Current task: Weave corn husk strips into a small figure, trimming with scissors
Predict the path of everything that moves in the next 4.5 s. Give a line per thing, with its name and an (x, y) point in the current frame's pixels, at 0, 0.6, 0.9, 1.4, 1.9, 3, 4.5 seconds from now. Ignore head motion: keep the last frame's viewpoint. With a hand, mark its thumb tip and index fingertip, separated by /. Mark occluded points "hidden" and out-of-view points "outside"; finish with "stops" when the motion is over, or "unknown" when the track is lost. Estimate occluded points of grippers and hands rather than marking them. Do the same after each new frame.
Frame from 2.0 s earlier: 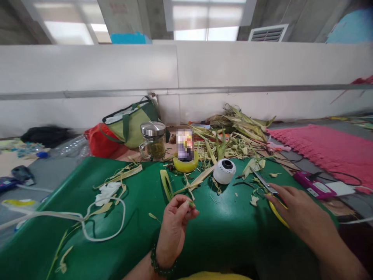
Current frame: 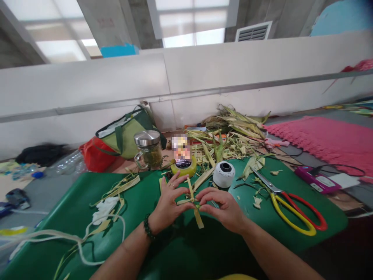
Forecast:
cross-shaped corn husk figure: (194, 202) (193, 206) (193, 203) (191, 201) (191, 208) (190, 207) (184, 205)
left hand: (195, 205)/(191, 198) (198, 208)/(200, 212) (196, 207)/(197, 204) (197, 200)/(198, 205) (200, 208)/(197, 211) (198, 203)/(198, 209) (189, 200)/(192, 207)
right hand: (199, 205)/(199, 208) (197, 204)/(196, 207) (199, 199)/(198, 203) (199, 201)/(191, 203) (189, 205)/(193, 208) (196, 202)/(195, 206) (224, 201)/(228, 209)

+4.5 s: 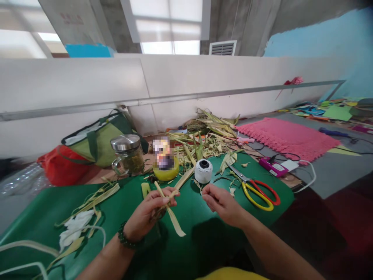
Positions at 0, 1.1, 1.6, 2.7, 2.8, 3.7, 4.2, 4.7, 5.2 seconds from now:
cross-shaped corn husk figure: (166, 203) (159, 215) (171, 218) (112, 225) (120, 229) (162, 232) (159, 234) (154, 235) (153, 234)
white thread spool: (203, 171) (203, 171) (203, 171) (203, 171) (203, 171) (226, 185) (214, 178) (217, 181) (215, 184)
left hand: (170, 198)/(174, 204) (165, 205)/(165, 202) (179, 211)/(182, 213) (118, 215)/(124, 216) (123, 219)/(131, 220) (163, 225)/(166, 231) (159, 227)/(162, 231) (157, 224)/(159, 230) (157, 224)/(160, 228)
right hand: (203, 194)/(206, 201) (180, 215)/(175, 206) (183, 208)/(183, 213) (207, 193)/(212, 197) (218, 164)/(220, 170) (224, 170)/(230, 168) (210, 167)/(207, 164) (221, 176)/(217, 177) (205, 171)/(204, 174)

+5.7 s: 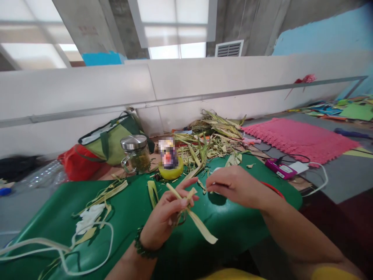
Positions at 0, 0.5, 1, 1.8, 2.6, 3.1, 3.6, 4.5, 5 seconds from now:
cross-shaped corn husk figure: (186, 207) (172, 199) (179, 215) (164, 208) (169, 207) (170, 203) (173, 209) (170, 218) (174, 214)
left hand: (189, 202)/(193, 206) (176, 191)/(182, 192) (187, 211)/(189, 217) (170, 200)/(169, 202) (178, 202)/(177, 209) (178, 200)/(177, 201) (181, 210)/(181, 217) (174, 215)/(175, 214) (178, 213)/(178, 213)
right hand: (208, 185)/(209, 191) (216, 180)/(218, 187) (197, 183)/(202, 189) (191, 186)/(190, 189) (174, 200)/(178, 206) (176, 196)/(179, 203) (183, 210)/(182, 219) (173, 216)/(177, 220) (174, 202)/(181, 210)

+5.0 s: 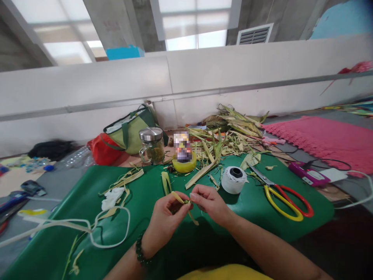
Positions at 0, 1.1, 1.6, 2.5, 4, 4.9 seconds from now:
right hand: (188, 194)/(194, 202) (194, 210)/(193, 218) (192, 208)/(191, 215) (193, 209)/(197, 218) (196, 209)/(194, 216) (189, 195)/(192, 205)

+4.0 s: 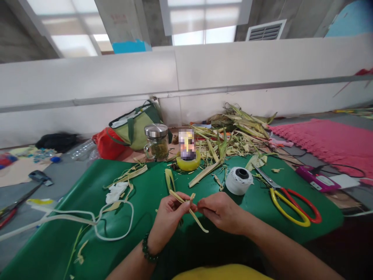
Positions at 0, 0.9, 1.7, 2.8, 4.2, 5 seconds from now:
cross-shaped corn husk figure: (189, 206) (193, 198) (195, 200) (200, 207) (198, 210) (198, 211)
left hand: (194, 200)/(191, 200) (197, 199)/(200, 199) (201, 198)/(197, 197) (198, 198)/(199, 206) (203, 201)/(200, 204) (200, 206)/(199, 205)
right hand: (200, 207)/(198, 215) (194, 193)/(196, 203) (200, 193)/(198, 199) (200, 199)/(203, 204) (208, 200)/(204, 198) (205, 210)/(202, 205)

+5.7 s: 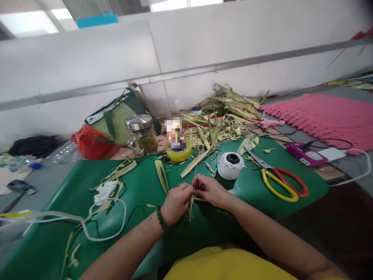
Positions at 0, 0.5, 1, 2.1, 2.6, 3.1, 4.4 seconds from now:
cross-shaped corn husk figure: (192, 200) (193, 201) (194, 200) (197, 202) (198, 203) (200, 199) (201, 199)
left hand: (191, 191)/(192, 198) (192, 192)/(195, 200) (189, 192)/(192, 199) (187, 191)/(197, 187) (188, 188)/(187, 192) (195, 197)/(194, 199) (201, 185)/(191, 194)
right hand: (195, 193)/(194, 188) (194, 194)/(195, 188) (197, 191)/(196, 187) (209, 195)/(205, 196) (205, 191)/(206, 193) (205, 183)/(204, 187) (201, 184)/(210, 193)

